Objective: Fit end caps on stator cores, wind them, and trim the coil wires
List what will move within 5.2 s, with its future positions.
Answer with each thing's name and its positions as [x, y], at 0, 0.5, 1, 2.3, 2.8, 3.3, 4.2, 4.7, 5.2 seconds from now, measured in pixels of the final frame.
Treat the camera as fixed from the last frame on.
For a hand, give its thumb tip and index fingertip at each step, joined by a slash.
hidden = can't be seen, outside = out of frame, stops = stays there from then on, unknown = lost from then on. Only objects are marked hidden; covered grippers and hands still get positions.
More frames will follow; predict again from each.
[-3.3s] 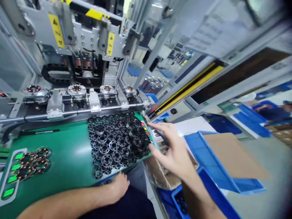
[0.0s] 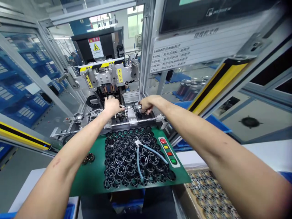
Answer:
copper-wound stator: [120, 108] [121, 109] [104, 99] hidden [84, 164] stops
copper-wound stator: [139, 107] [153, 200] hidden hidden [91, 164] stops
unwound stator core with black caps: hidden hidden hidden [90, 187] hidden hidden [83, 186] [111, 109] [120, 104]
unwound stator core with black caps: hidden hidden hidden [125, 189] [212, 185] [188, 176] [187, 177] [151, 99] [143, 99]
left hand: [124, 108]/[118, 105] [123, 114]/[120, 109] [103, 111]/[100, 113] [99, 187]/[95, 179] unknown
right hand: [138, 113]/[141, 111] [151, 202]/[149, 202] unknown

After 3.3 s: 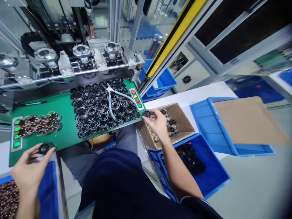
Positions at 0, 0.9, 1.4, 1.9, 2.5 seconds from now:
unwound stator core with black caps: hidden [49, 148] [55, 34] [77, 42] [84, 50]
unwound stator core with black caps: [147, 114] [146, 115] [119, 37] [111, 43] [109, 54]
right hand: [143, 116]/[148, 112] [142, 116]/[147, 112] [117, 45]/[113, 33] [105, 52]/[107, 43] [107, 63]/[107, 49]

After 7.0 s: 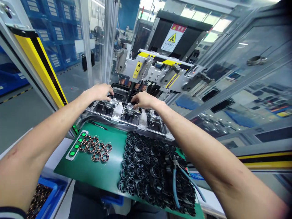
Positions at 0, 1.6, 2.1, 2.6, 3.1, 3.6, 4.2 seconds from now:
copper-wound stator: [104, 158] [104, 158] [104, 158] [104, 158] [104, 158] [106, 159] outside
right hand: [129, 106]/[131, 103] [195, 139]/[198, 131] unknown

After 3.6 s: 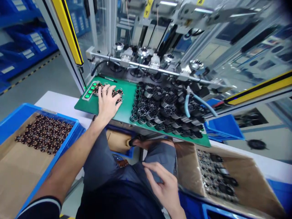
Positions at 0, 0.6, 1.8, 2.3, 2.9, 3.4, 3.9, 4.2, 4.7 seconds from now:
copper-wound stator: [117, 99] [144, 146] [148, 153] [142, 152] [139, 146] [139, 150] [142, 154] [141, 160] [150, 159]
left hand: [121, 103]/[120, 101] [139, 153]/[141, 151] [134, 145]/[133, 150] [145, 159]/[147, 146] [145, 151]/[142, 142] [145, 152]/[142, 146] [139, 147]/[139, 159] [144, 165]/[146, 161] [147, 167]/[152, 160]
right hand: [149, 168]/[143, 167] [143, 147]/[141, 140] [145, 151]/[146, 140] [142, 151]/[145, 149] [146, 150]/[149, 149] [140, 148]/[139, 149] [145, 159]/[148, 162] [144, 164]/[147, 165] [148, 167]/[156, 174]

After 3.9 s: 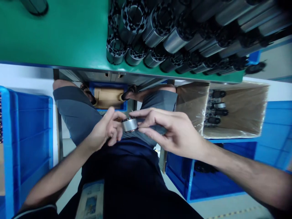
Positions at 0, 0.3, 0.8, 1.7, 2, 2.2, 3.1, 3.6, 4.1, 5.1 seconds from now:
copper-wound stator: outside outside outside outside outside outside [135, 115] [146, 104] [137, 110] [131, 125]
copper-wound stator: [130, 124] [129, 133] [141, 131] [133, 138] [118, 127] [74, 82] [86, 10] stops
left hand: [123, 116]/[128, 126] [135, 137]/[137, 131] [140, 141]/[148, 133] [126, 137]/[136, 135] [117, 131]/[119, 129] [79, 82]/[80, 80] unknown
right hand: [136, 132]/[141, 134] [135, 139]/[139, 140] [141, 147]/[154, 149] [145, 144]/[148, 145] unknown

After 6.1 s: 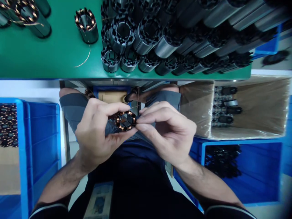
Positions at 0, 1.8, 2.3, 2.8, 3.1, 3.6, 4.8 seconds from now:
copper-wound stator: [125, 120] [138, 138] [133, 142] [130, 140] [67, 83] [88, 45] [88, 45]
copper-wound stator: [34, 19] [34, 19] [34, 19] [34, 19] [34, 19] [29, 21] [148, 119]
left hand: [141, 122]/[130, 109] [138, 143]/[145, 135] [132, 142]/[143, 137] [130, 142]/[135, 140] [82, 89]/[79, 88] [41, 34]/[26, 28] [129, 124]/[126, 115]
right hand: [133, 128]/[137, 125] [148, 146]/[168, 151] [142, 144]/[156, 153] [144, 144]/[157, 151] [153, 125]/[152, 121] [138, 138]/[137, 140] [143, 125]/[140, 105]

